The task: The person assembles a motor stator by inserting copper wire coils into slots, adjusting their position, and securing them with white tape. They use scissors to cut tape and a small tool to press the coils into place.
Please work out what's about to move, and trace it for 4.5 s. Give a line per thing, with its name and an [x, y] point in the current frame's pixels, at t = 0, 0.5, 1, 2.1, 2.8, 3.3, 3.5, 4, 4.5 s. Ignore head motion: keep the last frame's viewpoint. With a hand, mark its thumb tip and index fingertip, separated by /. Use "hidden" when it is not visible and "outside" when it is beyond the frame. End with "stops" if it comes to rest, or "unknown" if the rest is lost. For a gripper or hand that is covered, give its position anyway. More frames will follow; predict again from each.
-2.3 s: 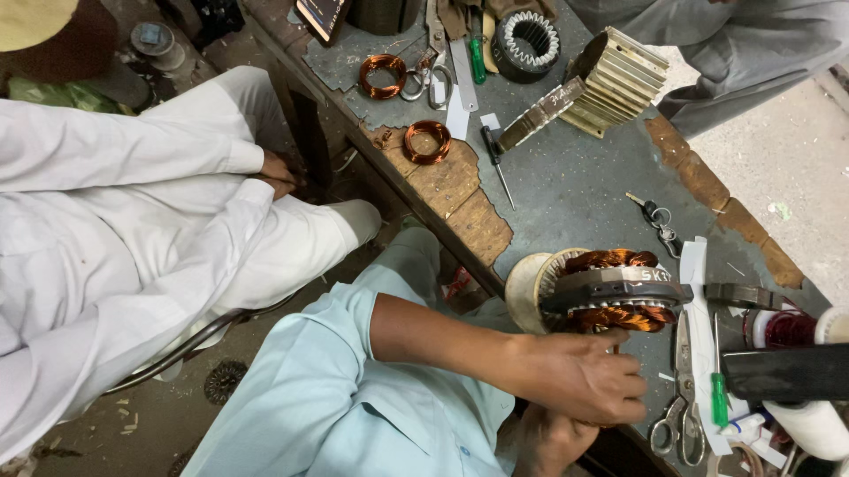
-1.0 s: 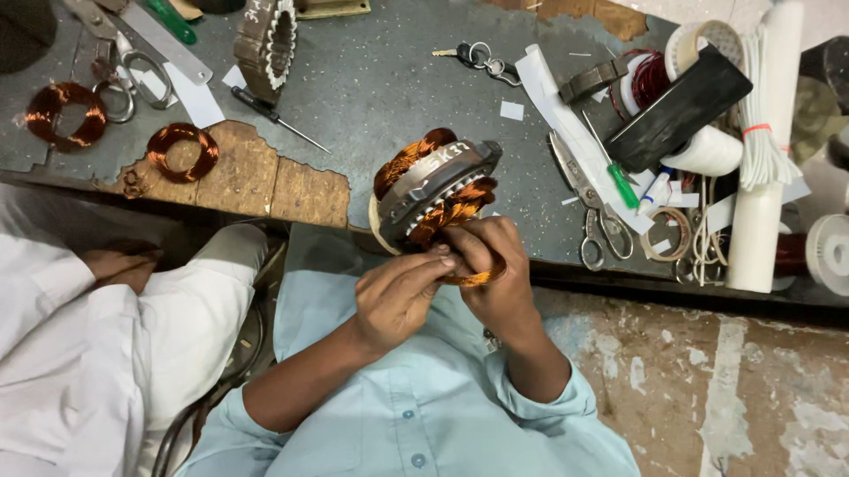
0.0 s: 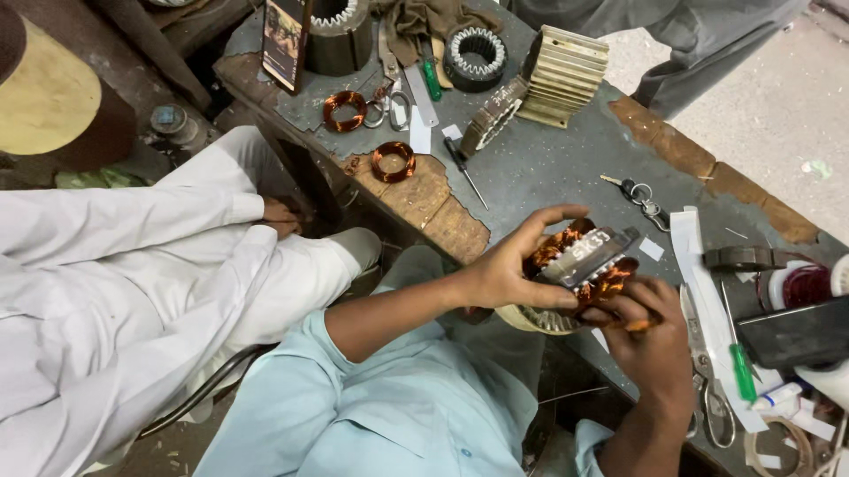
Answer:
copper wire coil: [634, 313] [640, 291] hidden hidden hidden hidden hidden hidden hidden
left hand: [568, 303]/[580, 210] [561, 245]/[568, 247] [570, 255]/[575, 254] [549, 241]/[567, 233] [539, 251]/[539, 243] [532, 247]/[526, 243] [537, 248]/[544, 249] [548, 255]/[557, 253] [530, 253]/[534, 243]
right hand: [587, 313]/[600, 300] [591, 311]/[601, 293] [592, 315]/[610, 297] [585, 310]/[604, 285] [593, 313]/[612, 294] [586, 304]/[602, 280] [584, 308]/[599, 287] [593, 311]/[607, 287] [583, 301]/[602, 273]

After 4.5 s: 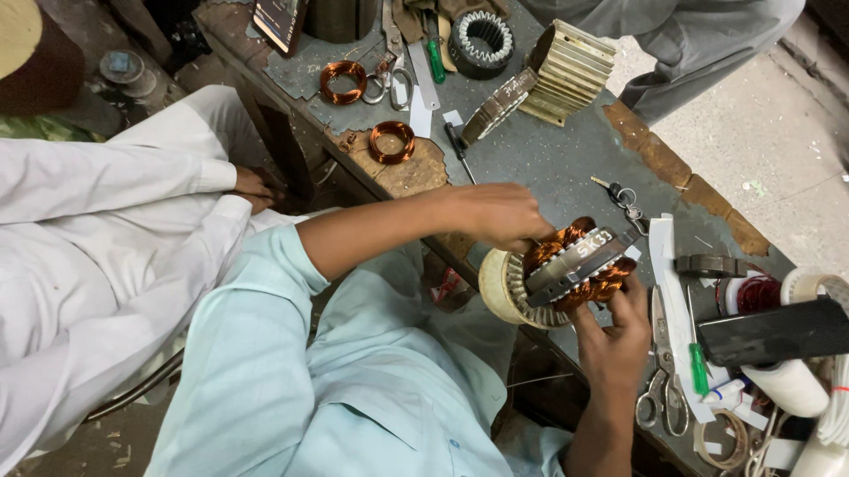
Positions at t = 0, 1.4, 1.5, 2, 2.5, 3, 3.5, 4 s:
motor stator with copper windings, marked SK33: [578, 266] [575, 262] [574, 261] [576, 265] [569, 269] [536, 261] [513, 255] [515, 253]
left hand: [521, 247]/[525, 237] [521, 246]/[519, 238] [520, 247]/[512, 240] [531, 252]/[537, 245] [519, 245]/[523, 237] [489, 246]/[491, 240] [482, 249]/[495, 242] [485, 242]/[493, 238]
right hand: [570, 298]/[590, 271] [573, 302]/[586, 291] [576, 304]/[589, 292] [573, 302]/[587, 280] [571, 304]/[591, 288] [555, 302]/[567, 295] [544, 300]/[563, 297] [559, 311]/[552, 297]

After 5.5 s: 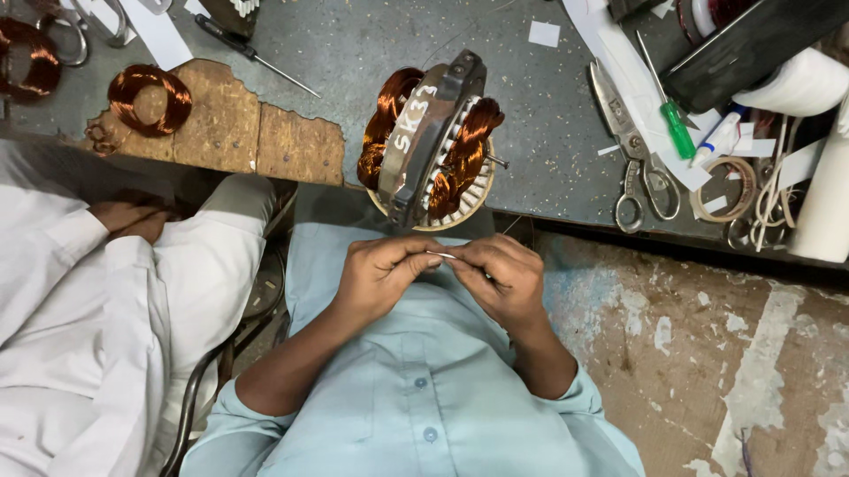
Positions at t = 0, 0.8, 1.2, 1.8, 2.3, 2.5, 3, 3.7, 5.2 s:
motor stator with copper windings, marked SK33: [430, 143] [405, 146] [416, 146] [488, 105] [499, 97] [502, 96] [508, 89] stops
small thin pressing tool: [444, 256] [488, 162] [478, 166] hidden hidden hidden hidden hidden hidden
left hand: [435, 257]/[437, 244] [341, 157]/[366, 145] [353, 162]/[379, 146] [389, 135]/[410, 121] [427, 99]/[430, 58] [432, 115]/[449, 70] [448, 78]/[460, 46] [443, 105]/[459, 74] [427, 116]/[456, 101]
right hand: [452, 261]/[458, 252] [474, 194]/[472, 174] [465, 195]/[472, 178] [499, 177]/[501, 167] [508, 148]/[528, 121] [504, 149]/[517, 131] [508, 138]/[501, 115] [492, 143]/[495, 123] [528, 141]/[524, 122]

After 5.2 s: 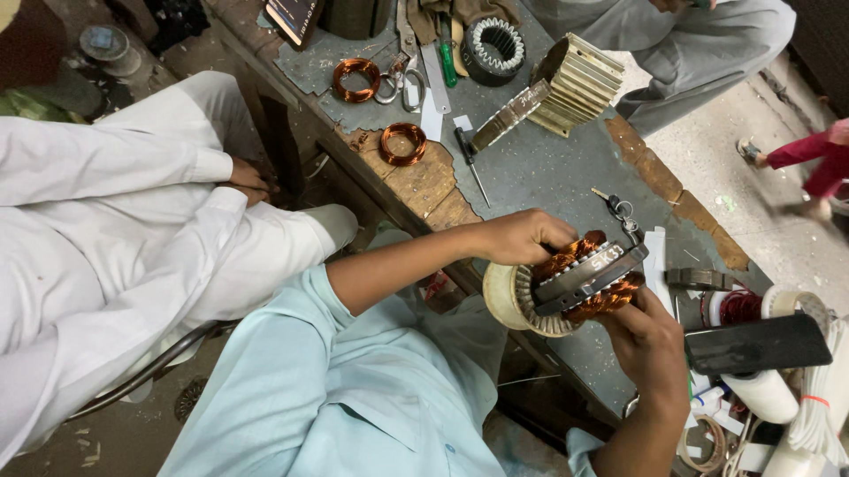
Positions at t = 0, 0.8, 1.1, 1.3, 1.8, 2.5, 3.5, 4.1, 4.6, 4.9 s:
left hand: [548, 260]/[575, 263] [568, 256]/[589, 246] [556, 262]/[581, 251] [559, 265]/[564, 258] [541, 256]/[553, 245] [545, 264]/[561, 251] [542, 261]/[559, 249] [553, 264]/[560, 258] [535, 251]/[563, 234] [541, 243]/[560, 242]

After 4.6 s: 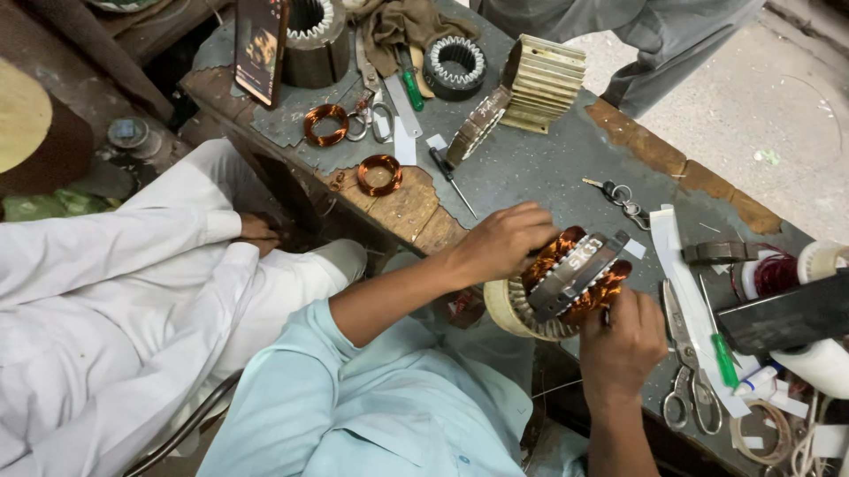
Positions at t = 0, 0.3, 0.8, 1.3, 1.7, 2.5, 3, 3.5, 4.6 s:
large steel scissors: [687, 360] [687, 360] [687, 360] [687, 360] [687, 360] outside [577, 420] [577, 410] [676, 381]
short piece of white insulating tape: hidden hidden hidden hidden hidden [666, 338] [664, 363] [643, 367] [593, 396]
left hand: [532, 254]/[555, 232] [536, 245]/[554, 241] [537, 245]/[549, 242] [549, 249]/[555, 237] [482, 229]/[487, 219] [657, 425]/[666, 379] [643, 348]/[652, 332] [628, 353]/[633, 341] [578, 398]/[593, 379]
right hand: [604, 296]/[616, 286] [602, 298]/[615, 289] [603, 295]/[621, 288] [603, 277]/[621, 233] [619, 347]/[633, 331] outside [533, 441]/[539, 438] [536, 435]/[544, 432] [591, 410]/[616, 393]

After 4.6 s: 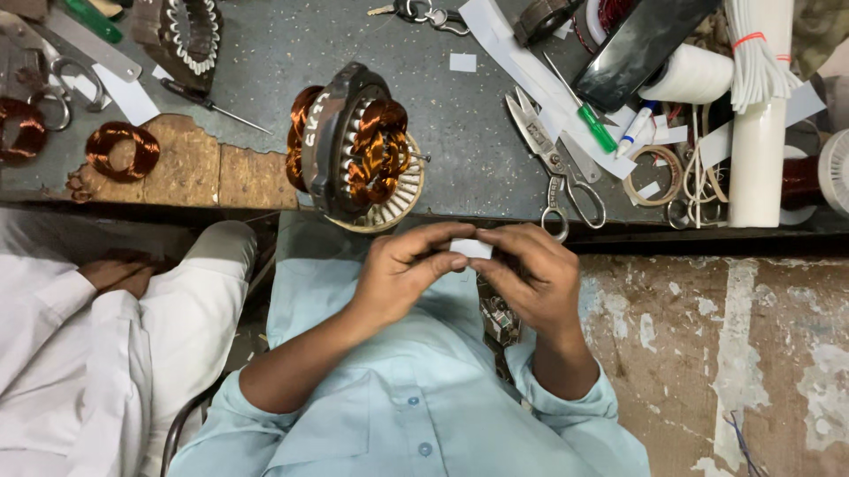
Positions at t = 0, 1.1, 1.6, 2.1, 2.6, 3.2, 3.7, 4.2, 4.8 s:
motor stator with copper windings, marked SK33: [348, 142] [344, 144] [342, 144] [341, 144] [392, 139] [417, 122] [422, 119] [423, 123] [431, 129]
short piece of white insulating tape: [471, 248] [396, 136] [392, 132] hidden hidden hidden hidden hidden hidden
left hand: [459, 258]/[467, 231] [305, 131]/[308, 107] [332, 128]/[330, 117] [339, 122]/[335, 123] [357, 119]/[362, 94] [346, 125]/[354, 120] [366, 119]/[361, 114] [369, 120]/[356, 117] [391, 111]/[416, 95]
right hand: [474, 262]/[487, 233] [413, 158]/[411, 147] [399, 155]/[399, 135] [391, 145]/[398, 132] [434, 152]/[429, 130] [472, 151]/[450, 145] [463, 146]/[444, 137] [457, 147]/[441, 141] [445, 157]/[446, 96]

